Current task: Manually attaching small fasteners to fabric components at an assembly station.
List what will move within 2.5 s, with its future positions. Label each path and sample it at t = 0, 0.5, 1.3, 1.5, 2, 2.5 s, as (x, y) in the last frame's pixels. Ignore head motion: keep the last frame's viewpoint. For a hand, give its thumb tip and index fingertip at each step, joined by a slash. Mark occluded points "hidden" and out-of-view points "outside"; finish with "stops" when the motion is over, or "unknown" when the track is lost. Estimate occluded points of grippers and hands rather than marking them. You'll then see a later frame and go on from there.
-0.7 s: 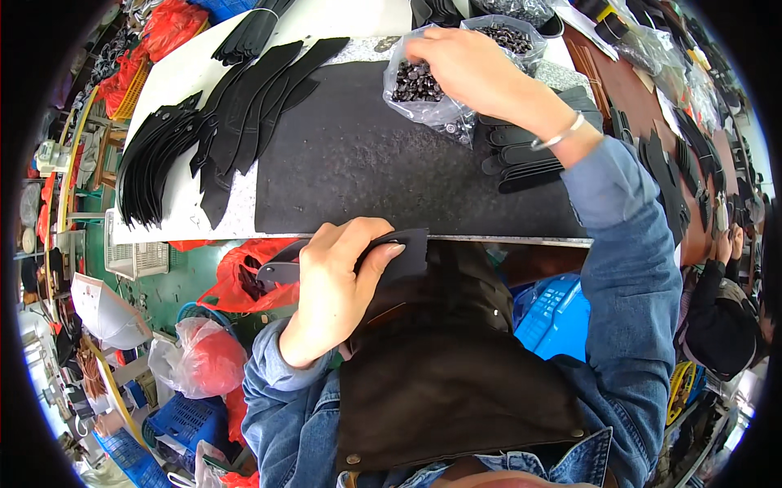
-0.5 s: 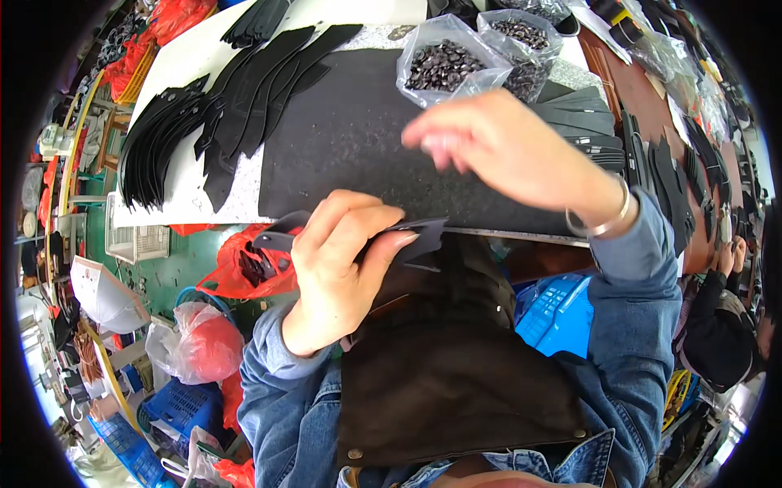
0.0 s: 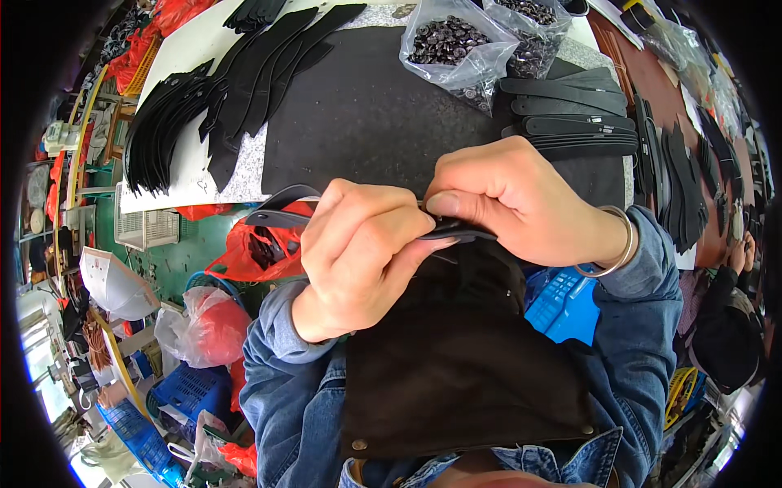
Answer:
black leather panel with strap: (434, 229) (390, 228) hidden hidden hidden hidden
narrow black leather strap: hidden hidden (566, 134) (566, 134) (566, 134) (598, 126)
left hand: (430, 229)/(421, 216) (408, 224)/(395, 208) (247, 96)/(223, 105) (252, 92)/(225, 105) (256, 101)/(229, 95) (233, 95)/(218, 94)
right hand: (428, 207)/(438, 205) (423, 259)/(418, 200) (567, 127)/(559, 79) (607, 104)/(606, 79) (585, 105)/(587, 90) (626, 130)/(632, 124)

